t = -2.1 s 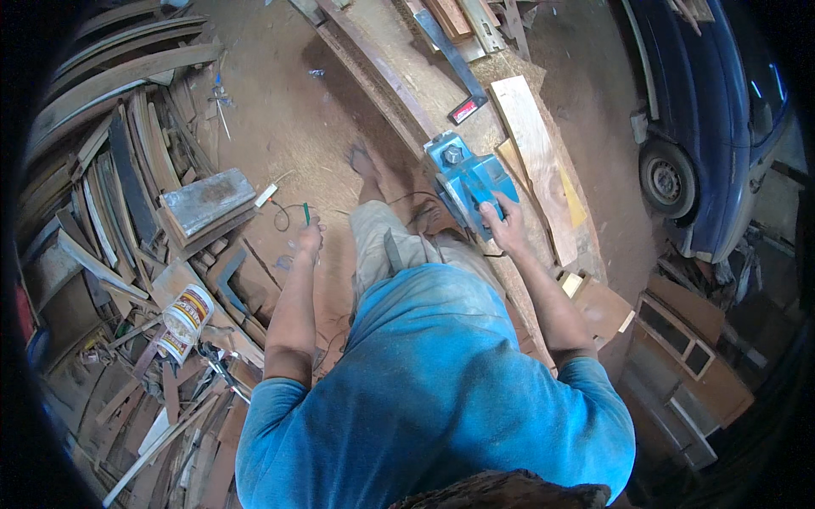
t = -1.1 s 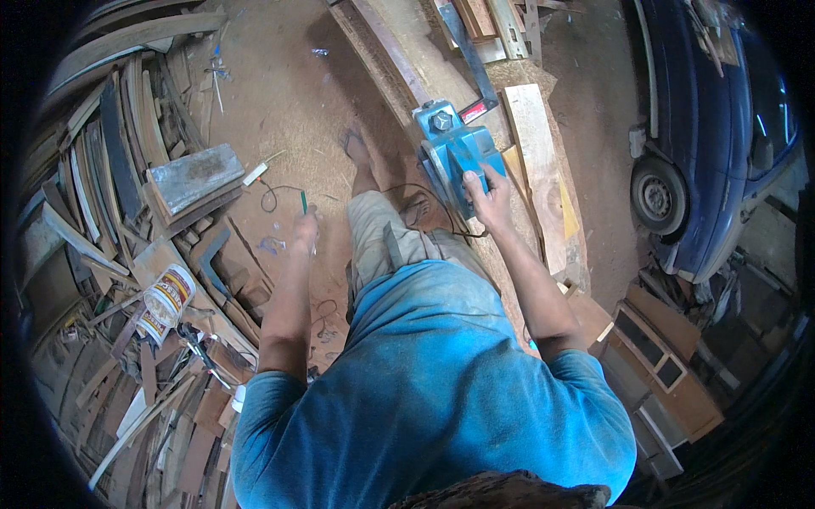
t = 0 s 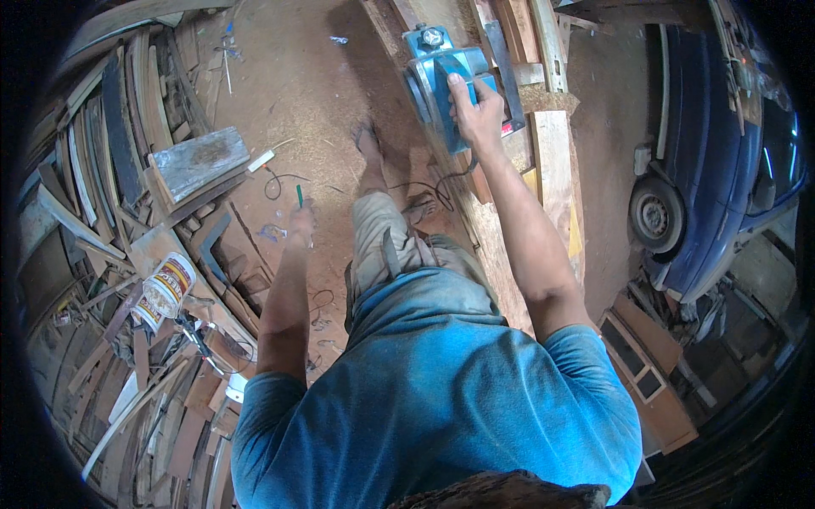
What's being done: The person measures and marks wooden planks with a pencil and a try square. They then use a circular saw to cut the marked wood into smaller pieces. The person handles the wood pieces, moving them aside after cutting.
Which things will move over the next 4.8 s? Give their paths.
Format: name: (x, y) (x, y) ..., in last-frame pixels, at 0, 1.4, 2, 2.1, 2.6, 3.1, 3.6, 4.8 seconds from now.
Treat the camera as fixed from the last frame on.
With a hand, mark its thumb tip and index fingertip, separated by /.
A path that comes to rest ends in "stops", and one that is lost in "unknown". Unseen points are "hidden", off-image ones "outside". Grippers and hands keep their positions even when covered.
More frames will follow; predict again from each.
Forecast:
blue electric planer: (446, 87) (394, 4) outside outside (491, 112) (523, 243) (522, 237) (522, 237)
green pencil: (301, 199) (284, 196) (276, 195) (274, 194) (319, 149) (459, 151) (462, 185) (435, 301)
curved brown wooden plank: (474, 172) (474, 172) (474, 172) (474, 172) (474, 172) (444, 75) (500, 169) (492, 259)
try square with red label: (508, 87) (508, 87) (508, 87) (508, 87) (508, 87) (508, 87) (508, 87) (439, 153)
left hand: (308, 195)/(314, 203) (291, 193)/(297, 196) (282, 192)/(289, 197) (280, 191)/(287, 196) (330, 152)/(334, 159) (482, 166)/(446, 152) (470, 209)/(436, 197) (432, 320)/(424, 283)
right hand: (452, 79)/(456, 94) outside outside outside (508, 126)/(510, 127) (523, 256)/(531, 252) (514, 177)/(523, 169) (468, 197)/(463, 189)

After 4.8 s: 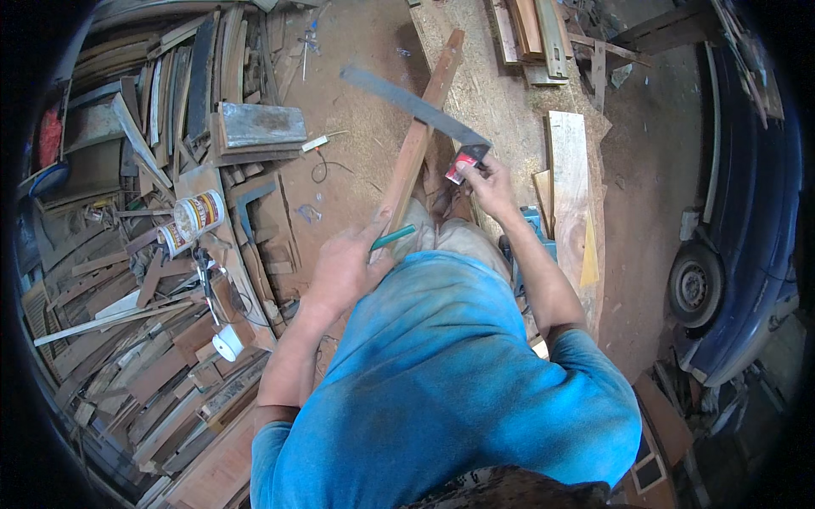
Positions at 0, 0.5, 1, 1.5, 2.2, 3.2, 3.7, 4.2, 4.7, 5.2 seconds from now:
green pencil: (392, 237) (371, 224) (350, 199) (320, 154) (253, 89) (241, 118) (241, 121) (240, 121) (251, 88) (245, 91)
curved brown wooden plank: (415, 143) (346, 150) (247, 91) outside outside (305, 31) (311, 37) (311, 36) outside outside
try square with red label: (439, 121) (383, 131) (424, 48) (477, 35) (399, 38) (438, 85) (440, 93) (440, 93) (495, 51) (493, 57)
left hand: (384, 257)/(385, 214) (362, 248)/(369, 202) (325, 206)/(341, 170) (287, 152)/(306, 135) (236, 99)/(267, 76) (241, 133)/(259, 119) (240, 136)/(261, 123) (240, 135)/(259, 124) (235, 104)/(265, 71) (248, 112)/(264, 84)
right hand: (461, 165)/(460, 160) (416, 158)/(415, 144) (440, 94)/(444, 85) (479, 80)/(481, 81) (412, 61)/(415, 57) (459, 121)/(456, 135) (464, 131)/(462, 145) (461, 133)/(458, 146) (474, 78)/(483, 81) (246, 81)/(263, 83)

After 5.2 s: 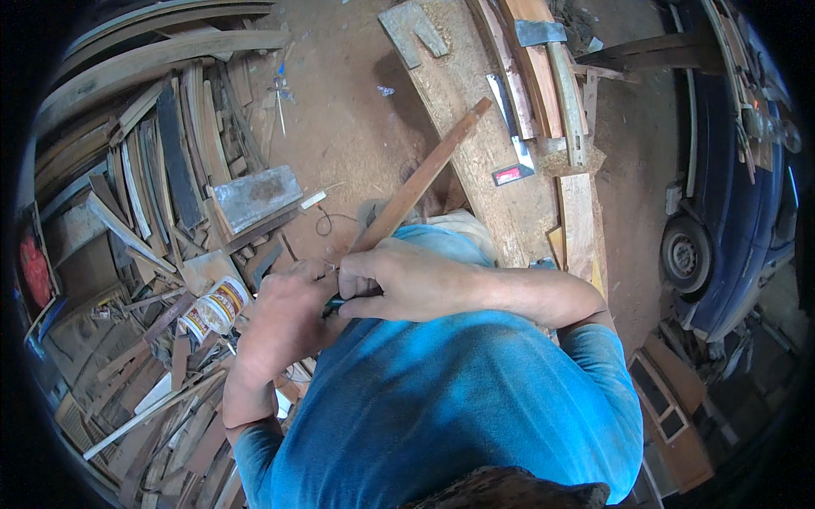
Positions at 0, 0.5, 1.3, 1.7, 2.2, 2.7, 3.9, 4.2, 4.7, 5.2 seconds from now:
green pencil: (335, 303) (463, 209) (440, 158) (453, 138) (494, 159) (491, 165) (422, 172) (435, 170) (430, 172) (415, 195)
curved brown wooden plank: (414, 186) (379, 209) (362, 217) (362, 218) (392, 220) (382, 220) (371, 222) (375, 218) (379, 213) (381, 212)
left hand: (341, 315)/(343, 280) (316, 298)/(318, 248) (309, 272)/(303, 255) (312, 274)/(304, 256) (354, 310)/(362, 263) (345, 311)/(356, 267) (345, 281)/(321, 255) (358, 260)/(336, 248) (358, 258)/(323, 241) (357, 258)/(320, 241)
right hand: (348, 312)/(357, 298) (476, 235)/(474, 227) (425, 155)/(421, 169) (463, 153)/(459, 152) (474, 151)/(469, 158) (473, 159)/(467, 160) (438, 181)/(435, 175) (450, 180)/(450, 174) (445, 178)/(439, 171) (429, 199)/(423, 195)

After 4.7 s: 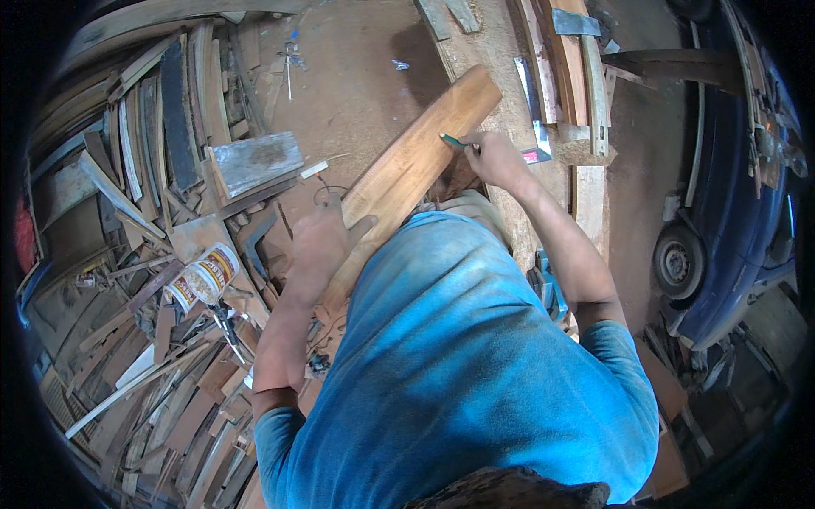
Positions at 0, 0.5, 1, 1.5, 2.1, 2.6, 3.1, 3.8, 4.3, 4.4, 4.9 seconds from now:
green pencil: (455, 143) (440, 163) (529, 129) (497, 141) (519, 115) (524, 111) (442, 150) (554, 188) (588, 269) (589, 268) (586, 294)
curved brown wooden plank: (401, 178) (403, 177) (435, 168) (440, 167) (441, 164) (444, 163) (430, 158) (471, 89) (543, 239) (547, 249) (543, 253)
pale wooden plank with knot: (590, 223) (590, 223) (590, 223) (590, 223) (590, 223) (590, 223) (590, 223) (590, 223) (598, 259) (598, 258) (599, 283)
left hand: (375, 223)/(335, 203) (374, 224)/(333, 204) (385, 246)/(377, 225) (384, 246)/(379, 229) (385, 246)/(378, 229) (383, 249)/(372, 217) (366, 227)/(363, 204) (369, 249)/(358, 226) (477, 322)/(472, 304) (483, 323)/(480, 307) (496, 337)/(487, 323)
right hand: (470, 150)/(464, 143) (456, 168)/(448, 164) (535, 136)/(516, 113) (489, 128)/(477, 143) (510, 106)/(505, 123) (513, 104)/(512, 122) (419, 154)/(423, 164) (545, 184)/(539, 188) (571, 266)/(589, 265) (570, 266)/(589, 265) (582, 293)/(584, 285)

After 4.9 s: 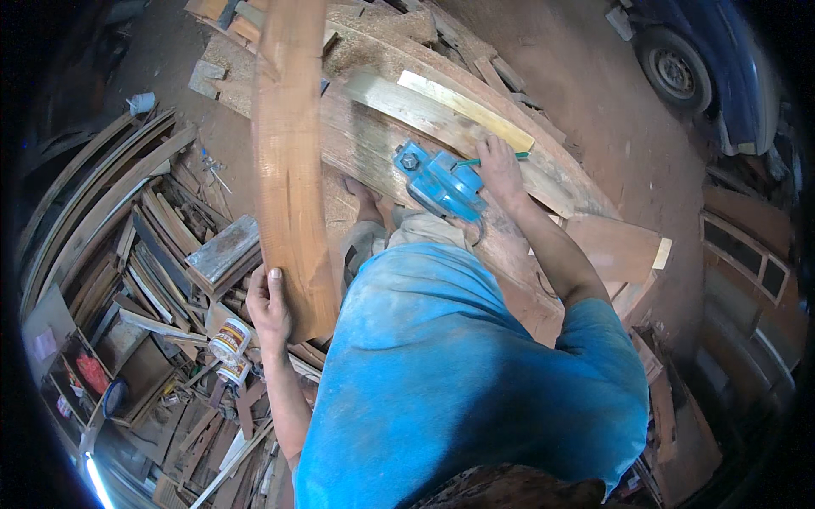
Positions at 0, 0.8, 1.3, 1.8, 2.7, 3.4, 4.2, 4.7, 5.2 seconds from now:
green pencil: (494, 159) (533, 157) (644, 270) (611, 241) (478, 93) (455, 185) (390, 272) (358, 217) (271, 277)
curved brown wooden plank: (290, 165) (535, 153) (623, 230) (591, 246) (269, 412) (269, 412) (269, 412) (269, 412) hidden
pale wooden plank with knot: (458, 132) (480, 140) (480, 140) (480, 140) (445, 96) (334, 227) (244, 294) (200, 333) (184, 321)
left hand: (273, 271)/(277, 262) (433, 171)/(431, 150) outside outside (306, 247)/(317, 243) (287, 188)/(313, 174) (261, 214)/(272, 201) (210, 269)/(217, 258) (184, 199)/(219, 180)
right hand: (485, 161)/(481, 150) (529, 131)/(506, 121) (629, 267)/(641, 258) (600, 244)/(611, 241) (471, 122)/(480, 87) (428, 199)/(430, 200) (367, 280)/(358, 250) (352, 249)/(346, 209) (249, 273)/(213, 254)

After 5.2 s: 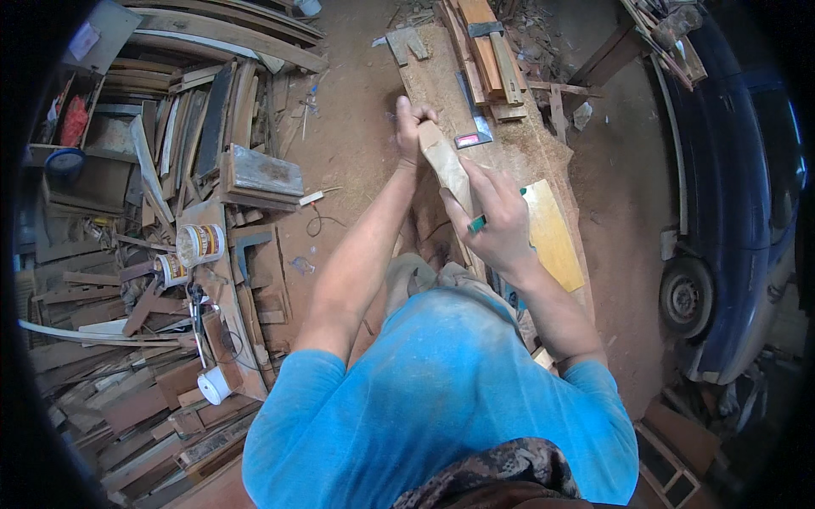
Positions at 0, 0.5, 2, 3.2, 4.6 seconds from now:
green pencil: (484, 219) (485, 241) hidden (500, 220) (492, 174)
pale wooden plank with knot: (446, 165) (455, 181) (469, 165) (444, 170) (412, 161)
left hand: (396, 99)/(432, 122) (421, 140)/(445, 146) (509, 258)/(496, 223) (437, 223)/(446, 223) (405, 231)/(407, 229)
right hand: (452, 200)/(465, 160) (461, 231)/(472, 194) (495, 206)/(474, 210) (475, 215)/(478, 226) (472, 169)/(482, 174)

